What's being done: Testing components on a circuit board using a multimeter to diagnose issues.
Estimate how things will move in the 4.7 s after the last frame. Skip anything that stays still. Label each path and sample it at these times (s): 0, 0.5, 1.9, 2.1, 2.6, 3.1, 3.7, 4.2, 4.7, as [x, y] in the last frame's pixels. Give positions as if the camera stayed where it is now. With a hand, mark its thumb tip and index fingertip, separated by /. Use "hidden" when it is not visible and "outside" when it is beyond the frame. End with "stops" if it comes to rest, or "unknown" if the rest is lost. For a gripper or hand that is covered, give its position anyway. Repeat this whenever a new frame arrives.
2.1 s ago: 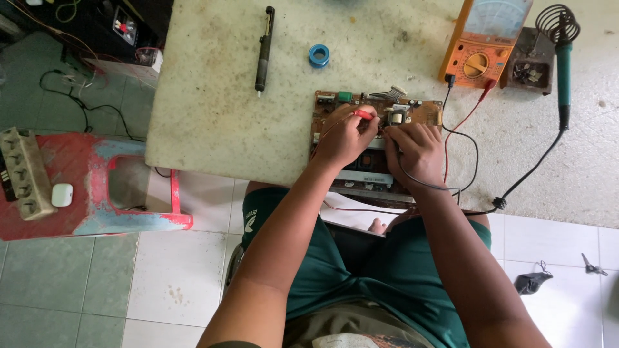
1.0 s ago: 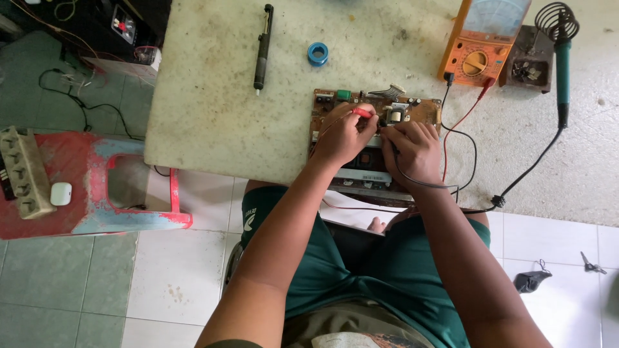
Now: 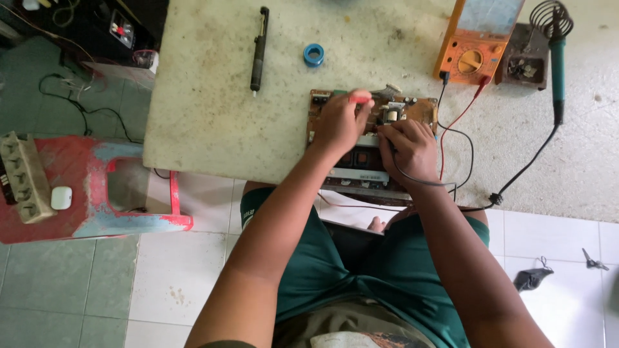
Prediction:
red multimeter probe: [359, 99] [353, 92] stops
black multimeter probe: [386, 137] [388, 137] [391, 137] [391, 136] [391, 134] [393, 134] [393, 134] [393, 135] [418, 127]
left hand: [373, 102]/[369, 101] [368, 95]/[366, 94] [364, 93]/[363, 93] [364, 90]/[363, 92] [366, 94]/[363, 94] stops
right hand: [381, 132]/[381, 131] [382, 132]/[381, 131] [385, 130]/[381, 129] [384, 130]/[381, 130] [385, 128]/[383, 127] [385, 128]/[384, 127] [386, 128]/[385, 126] [386, 127]/[384, 126] [417, 120]/[412, 123]

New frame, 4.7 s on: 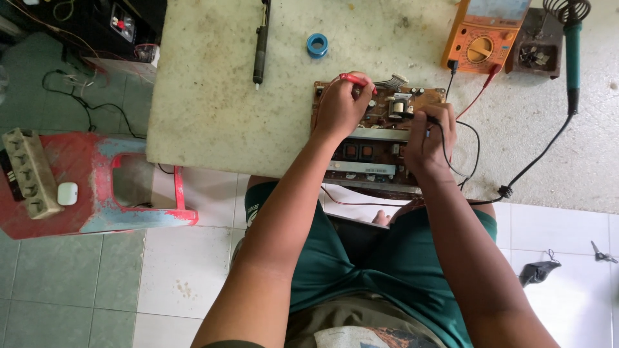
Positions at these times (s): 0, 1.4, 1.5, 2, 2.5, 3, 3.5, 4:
right hand: [425, 110]/[419, 114] [427, 126]/[425, 127] [430, 124]/[428, 125] [427, 124]/[426, 124] stops

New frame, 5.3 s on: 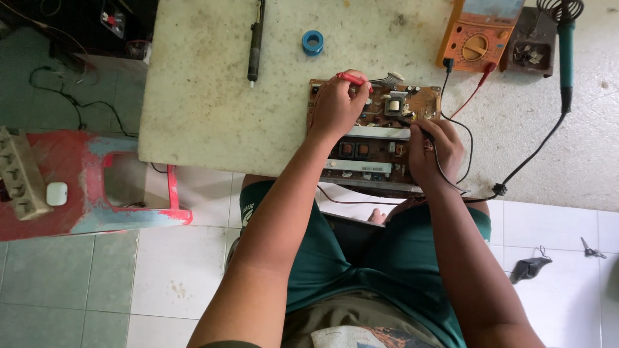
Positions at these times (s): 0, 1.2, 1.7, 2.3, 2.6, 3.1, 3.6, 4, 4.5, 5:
red multimeter probe: [354, 79] [354, 80] [355, 81] [360, 88] stops
left hand: [369, 86]/[367, 84] [369, 86]/[366, 84] [368, 86]/[367, 87] [372, 93]/[369, 99] stops

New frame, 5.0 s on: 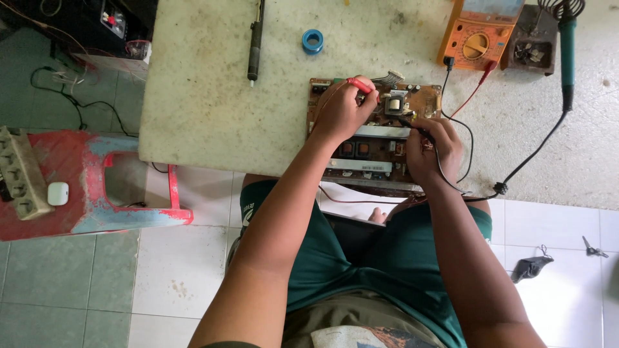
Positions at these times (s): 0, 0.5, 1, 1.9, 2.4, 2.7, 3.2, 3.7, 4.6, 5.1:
red multimeter probe: [363, 86] [362, 86] [363, 85] [318, 92] [264, 114] [260, 118] [274, 103] [278, 98] stops
black multimeter probe: [414, 127] [402, 131] [402, 132] [405, 134] [400, 127] [446, 113] [439, 118] [437, 119] [404, 109] [393, 109]
left hand: [374, 88]/[371, 95] [374, 89]/[370, 94] [373, 89]/[371, 95] [337, 94]/[339, 94] [274, 112]/[272, 110] [272, 115]/[269, 112] [288, 100]/[287, 96] [290, 96]/[288, 91] stops
right hand: [416, 129]/[412, 124] [399, 132]/[397, 125] [398, 132]/[397, 127] [399, 133]/[398, 125] [398, 131]/[397, 123] [452, 114]/[453, 110] [449, 121]/[447, 117] [447, 122]/[445, 118] [400, 108]/[400, 104] [395, 110]/[394, 105]

